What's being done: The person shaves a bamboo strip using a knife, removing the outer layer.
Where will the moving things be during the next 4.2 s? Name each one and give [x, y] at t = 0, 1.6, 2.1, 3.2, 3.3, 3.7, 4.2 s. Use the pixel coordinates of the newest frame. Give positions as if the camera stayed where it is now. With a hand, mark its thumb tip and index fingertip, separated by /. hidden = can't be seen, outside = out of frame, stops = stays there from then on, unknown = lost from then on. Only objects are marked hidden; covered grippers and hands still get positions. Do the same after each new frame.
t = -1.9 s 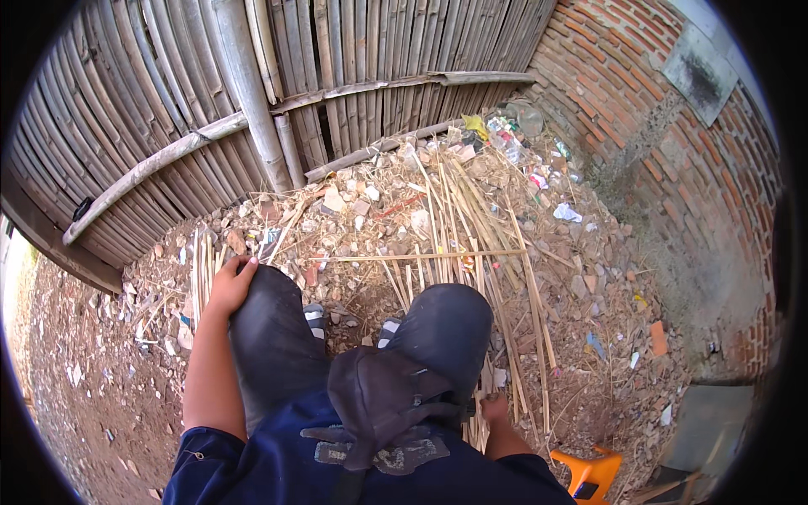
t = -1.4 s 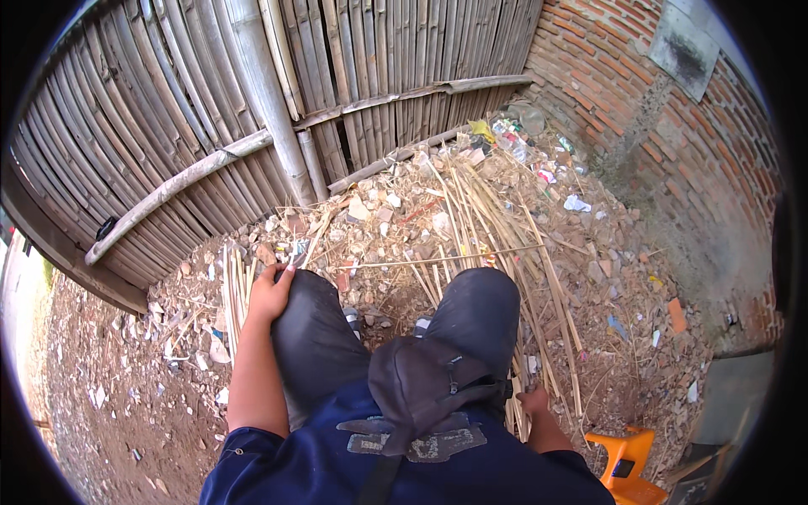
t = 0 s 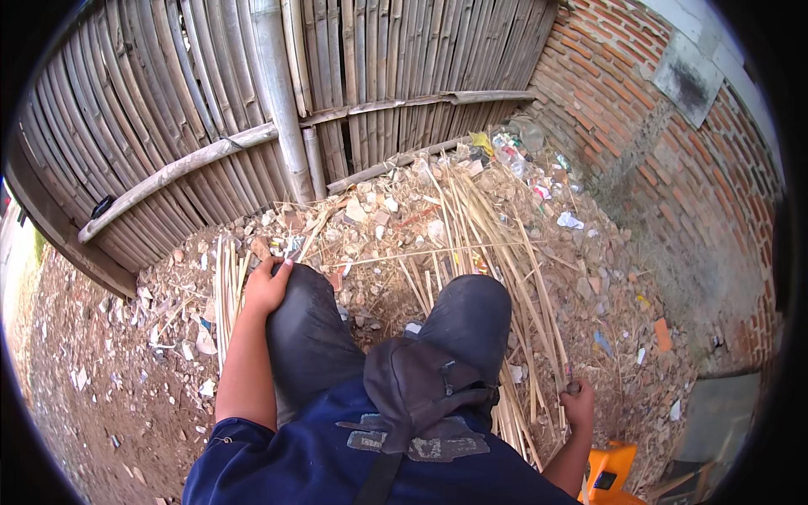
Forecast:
long pale bamboo strip: hidden [396, 310] [330, 262] [328, 265] [328, 273] [330, 271] [334, 262]
long dark-bladed knife: [572, 384] [446, 290] [365, 235] [371, 224] [375, 214] [351, 227] [367, 214]
left hand: [289, 262]/[281, 261] [311, 308]/[296, 305] [283, 349]/[270, 353] [272, 340]/[261, 352] stops
right hand: [564, 396]/[569, 387] [495, 325]/[500, 303] [412, 265]/[423, 246] [390, 256]/[393, 246] [398, 249]/[402, 238] [393, 260]/[394, 250] [403, 248]/[412, 235]

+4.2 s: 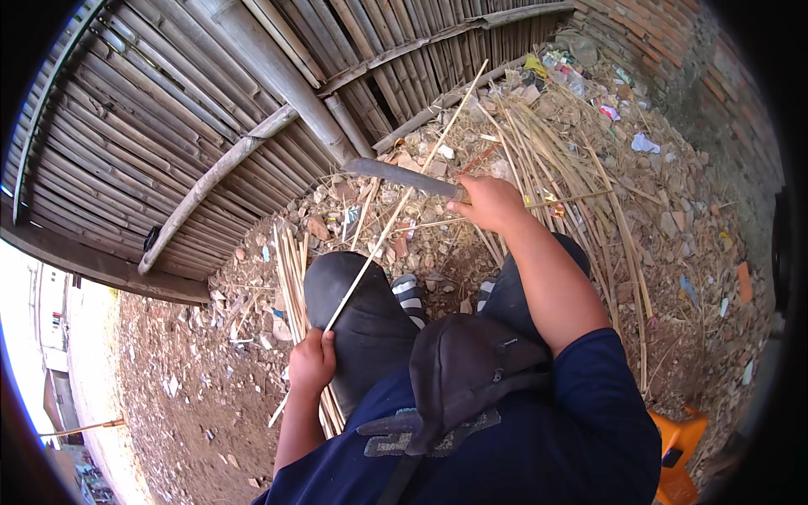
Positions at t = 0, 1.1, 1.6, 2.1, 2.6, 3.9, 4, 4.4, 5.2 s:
long dark-bladed knife: [408, 178] [386, 197] [377, 223] [404, 176] [395, 195] [402, 177] stops
right hand: [456, 209]/[465, 192] [446, 228]/[445, 219] [440, 241]/[439, 226] [453, 217]/[458, 203] [447, 227]/[447, 215] [448, 217]/[454, 201] stops

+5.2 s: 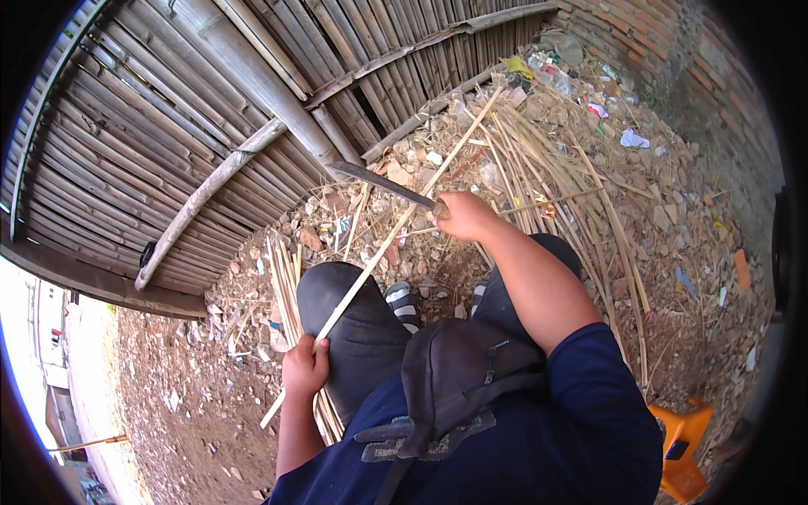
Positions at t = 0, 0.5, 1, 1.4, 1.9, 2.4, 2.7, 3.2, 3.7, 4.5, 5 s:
long dark-bladed knife: [389, 186] [389, 186] [391, 177] [379, 198] [378, 225] [377, 216] [397, 189] [402, 174] [414, 148] [384, 200] [398, 167]
right hand: [436, 223]/[441, 203] [439, 223]/[447, 212] [434, 223]/[442, 202] [437, 224]/[436, 212] [447, 228]/[441, 219] [443, 234]/[444, 225] [448, 221]/[450, 210] [445, 214]/[454, 201] [450, 203]/[456, 190] [441, 226]/[443, 214] [446, 214]/[450, 199]

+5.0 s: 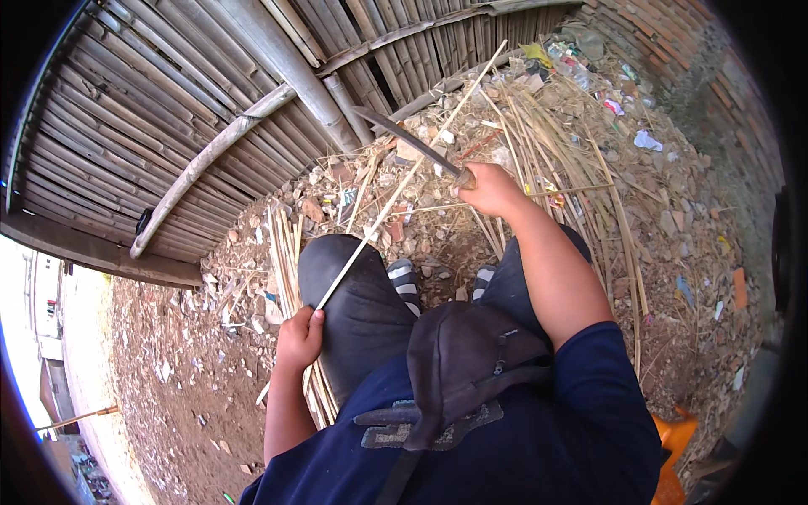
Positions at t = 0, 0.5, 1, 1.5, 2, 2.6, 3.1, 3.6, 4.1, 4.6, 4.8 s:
long dark-bladed knife: [412, 141] [411, 140] [388, 179] [388, 173] [388, 174] [388, 173] [386, 172] [387, 172] [401, 168] [409, 160] [387, 192]
right hand: [458, 193]/[463, 179] [458, 192]/[462, 176] [449, 210]/[450, 195] [449, 208]/[453, 198] [447, 208]/[451, 197] [447, 209]/[452, 198] [444, 210]/[447, 195] [444, 211]/[447, 188] [457, 210]/[456, 197] [463, 203]/[462, 183] [455, 216]/[452, 201]

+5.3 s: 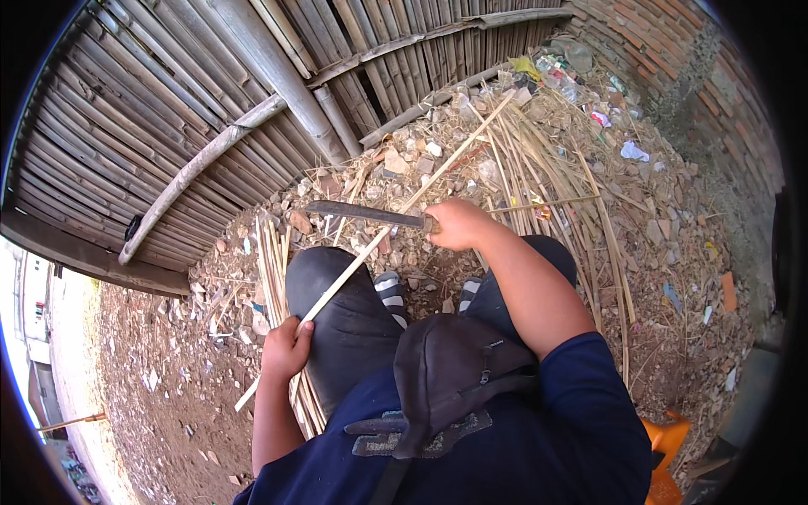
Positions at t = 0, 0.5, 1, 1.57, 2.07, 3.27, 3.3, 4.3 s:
long dark-bladed knife: [370, 213] [375, 207] [392, 185] stops
right hand: [438, 236]/[438, 223] [438, 236]/[439, 222] [440, 227]/[445, 209] stops

